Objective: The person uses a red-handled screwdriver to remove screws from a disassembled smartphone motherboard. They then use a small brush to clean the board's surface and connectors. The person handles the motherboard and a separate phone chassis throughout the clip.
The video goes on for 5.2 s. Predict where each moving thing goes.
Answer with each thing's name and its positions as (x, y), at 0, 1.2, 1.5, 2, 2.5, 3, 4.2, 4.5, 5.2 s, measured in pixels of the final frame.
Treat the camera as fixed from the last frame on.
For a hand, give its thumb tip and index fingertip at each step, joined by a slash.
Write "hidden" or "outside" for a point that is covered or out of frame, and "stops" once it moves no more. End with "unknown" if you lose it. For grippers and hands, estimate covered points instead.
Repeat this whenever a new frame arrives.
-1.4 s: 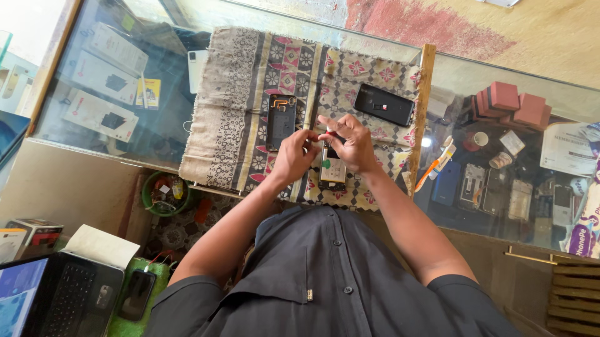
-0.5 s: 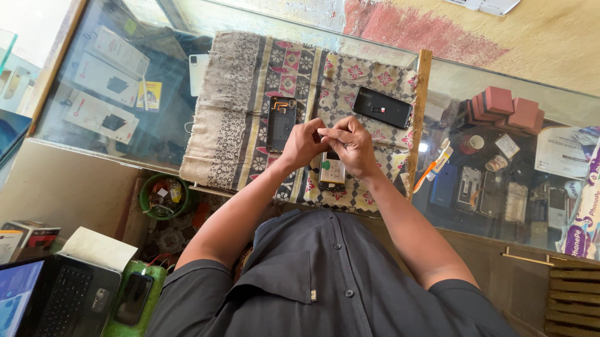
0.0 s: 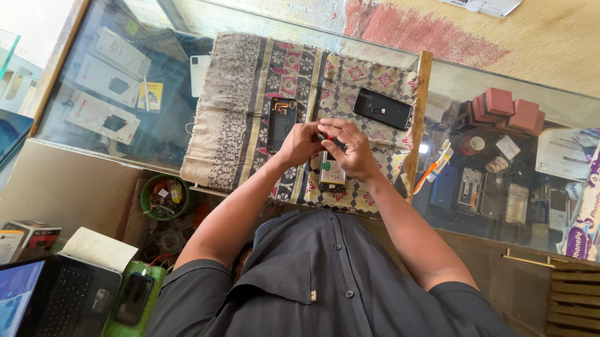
red-handled screwdriver: (327, 139) (328, 135) (331, 134) (338, 134) (350, 131) (357, 133) (347, 128) (345, 129) (345, 123)
left hand: (328, 142)/(327, 137) (329, 142)/(324, 134) (328, 143)/(330, 137) (317, 140)/(317, 134) (328, 146)/(321, 146) (317, 140)/(313, 145) (346, 187)/(348, 169) (343, 193)/(345, 178) (329, 133)/(335, 127)
right hand: (324, 144)/(322, 129) (323, 138)/(324, 122) (331, 138)/(327, 118) (336, 134)/(336, 115) (351, 126)/(353, 110) (360, 129)/(364, 114) (338, 129)/(337, 112) (347, 126)/(340, 113) (345, 122)/(346, 108)

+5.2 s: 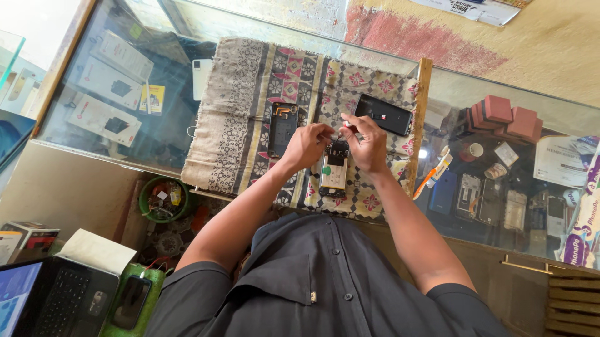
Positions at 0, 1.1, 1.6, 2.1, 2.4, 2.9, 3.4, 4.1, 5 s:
red-handled screwdriver: (341, 128) (339, 136) (334, 136) (336, 137) (344, 136) (373, 128) (386, 140) (376, 134) (360, 137)
left hand: (326, 138)/(332, 131) (338, 144)/(343, 137) (337, 144)/(335, 133) (338, 146)/(337, 139) (343, 149)/(334, 134) (339, 140)/(336, 139) (352, 135)/(347, 135) (280, 129)/(282, 132) (339, 198)/(351, 165)
right hand: (341, 127)/(342, 114) (344, 134)/(334, 129) (334, 145)/(337, 126) (341, 141)/(337, 125) (339, 137)/(339, 121) (373, 121)/(377, 107) (384, 134)/(386, 123) (375, 126)/(379, 114) (352, 136)/(355, 121)

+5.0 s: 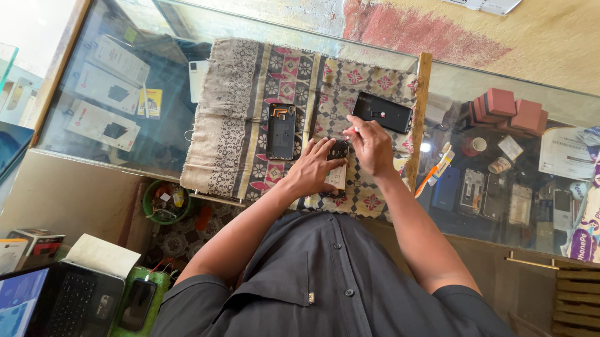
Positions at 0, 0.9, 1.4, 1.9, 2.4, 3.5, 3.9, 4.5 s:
left hand: (335, 194)/(347, 160) (337, 198)/(348, 163) (338, 199)/(348, 164) (339, 197)/(348, 163) (340, 194)/(336, 166) (339, 195)/(335, 166) (340, 194)/(335, 167) (340, 194)/(336, 150)

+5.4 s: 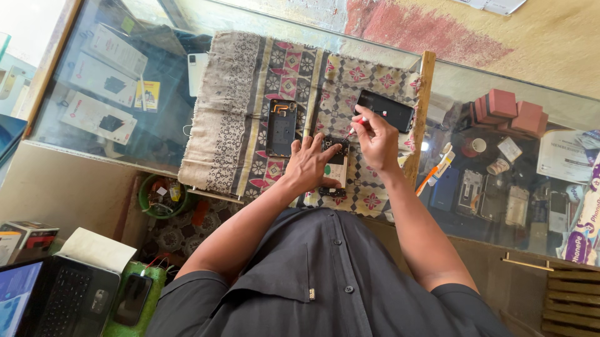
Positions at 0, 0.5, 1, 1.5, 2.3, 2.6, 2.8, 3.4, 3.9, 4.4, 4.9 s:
red-handled screwdriver: (357, 124) (354, 129) (360, 128) (364, 129) (363, 137) (363, 137) (363, 137) (355, 146) stops
left hand: (340, 190)/(339, 143) (337, 150)/(332, 141) (280, 134)/(278, 136) (285, 144)/(283, 143) (337, 200)/(336, 159) (338, 199)/(336, 159) (338, 200)/(337, 160) (338, 199)/(337, 159) (337, 198)/(336, 158) (338, 196)/(328, 148) (339, 195)/(333, 149)
right hand: (355, 123)/(357, 107) (358, 123)/(362, 106) (364, 122)/(369, 105) (360, 128)/(365, 111) (358, 134)/(363, 118) (357, 135)/(363, 119) (358, 135)/(364, 118) (353, 148)/(349, 134) (358, 146)/(354, 132) (356, 143)/(356, 129) (353, 146)/(356, 130)

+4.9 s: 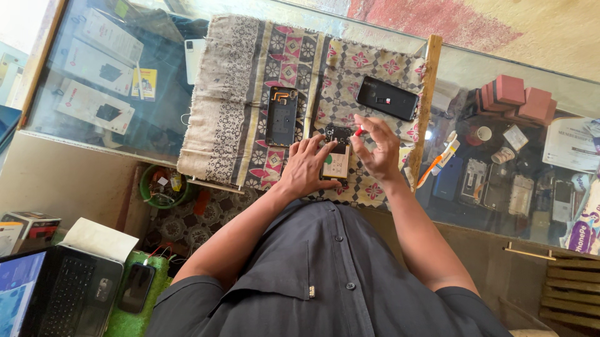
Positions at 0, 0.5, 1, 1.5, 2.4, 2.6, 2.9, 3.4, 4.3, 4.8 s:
red-handled screwdriver: (358, 132) (357, 133) (356, 133) (359, 132) (362, 129) (361, 129) (362, 128) (367, 128) (372, 127) (355, 116)
left hand: (340, 186)/(334, 140) (340, 192)/(345, 143) (341, 191)/(347, 143) (343, 192)/(347, 142) (342, 189)/(347, 140) (342, 189)/(347, 141) (343, 190)/(348, 141) (341, 189)/(349, 142) (321, 135)/(322, 140) (305, 132)/(300, 131)
right hand: (355, 137)/(359, 120) (357, 135)/(357, 120) (353, 134)/(353, 125) (354, 129)/(358, 116) (360, 127)/(364, 111) (363, 131)/(360, 111) (359, 128)/(364, 109) (366, 125)/(371, 107) (379, 120)/(386, 103) (355, 114)/(362, 98)

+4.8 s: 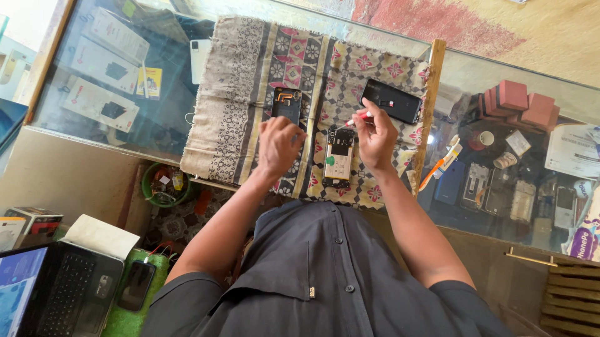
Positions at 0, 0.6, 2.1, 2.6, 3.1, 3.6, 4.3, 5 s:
red-handled screwdriver: (355, 119) (352, 114) (348, 107) (347, 106) (345, 107) (345, 109) (355, 106) (380, 114)
left hand: (306, 134)/(300, 133) (339, 175)/(337, 157) (338, 131)/(337, 122) (345, 117)/(347, 109) (349, 121)/(345, 108) (349, 120)/(346, 105) (336, 118)/(335, 117) (334, 133)/(325, 127)
right hand: (355, 116)/(362, 101) (350, 112)/(356, 97) (342, 107)/(343, 93) (348, 108)/(343, 92) (347, 110)/(343, 97) (345, 109)/(343, 99) (355, 107)/(354, 89) (379, 114)/(384, 97)

